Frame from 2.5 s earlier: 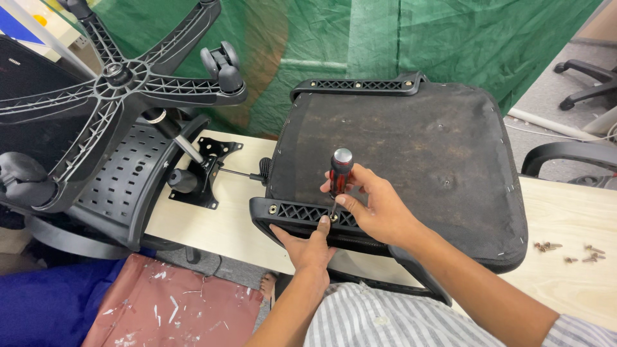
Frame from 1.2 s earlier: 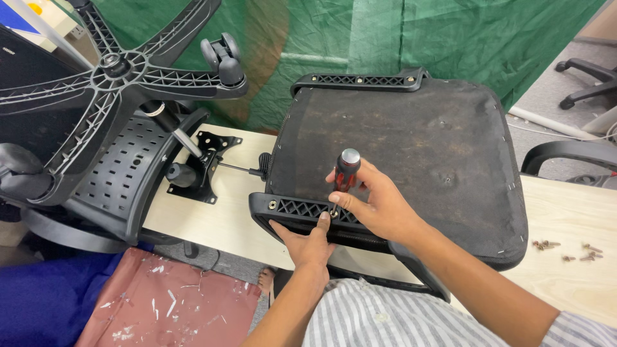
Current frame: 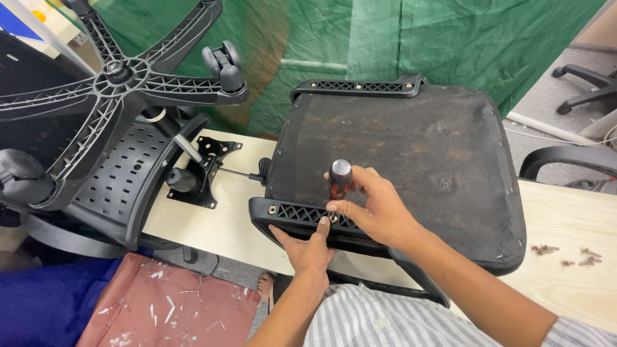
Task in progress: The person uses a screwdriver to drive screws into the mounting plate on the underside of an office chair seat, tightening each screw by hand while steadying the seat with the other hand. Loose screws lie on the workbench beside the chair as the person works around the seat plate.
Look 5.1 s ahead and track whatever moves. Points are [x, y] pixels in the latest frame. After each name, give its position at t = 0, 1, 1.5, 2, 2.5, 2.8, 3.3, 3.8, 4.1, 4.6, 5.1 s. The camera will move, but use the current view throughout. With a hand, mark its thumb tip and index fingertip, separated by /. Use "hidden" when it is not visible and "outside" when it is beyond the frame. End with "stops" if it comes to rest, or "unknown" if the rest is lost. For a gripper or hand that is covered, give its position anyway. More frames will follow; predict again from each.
red and black screwdriver: [338, 184] [348, 181] [335, 175] [343, 182] [318, 189] [336, 171] [331, 176] [332, 171] [336, 175] [331, 172] [337, 172]

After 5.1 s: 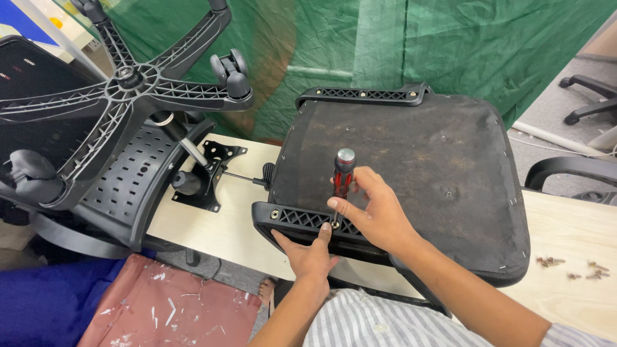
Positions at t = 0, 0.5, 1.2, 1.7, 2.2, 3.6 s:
red and black screwdriver: [342, 178] [344, 182] [344, 193] [345, 187] [346, 191] [341, 212]
right hand: [331, 205]/[335, 184] [341, 207]/[339, 174] [329, 214]/[331, 197] [343, 209]/[332, 194] [331, 215]/[335, 196] [343, 229]/[345, 220]

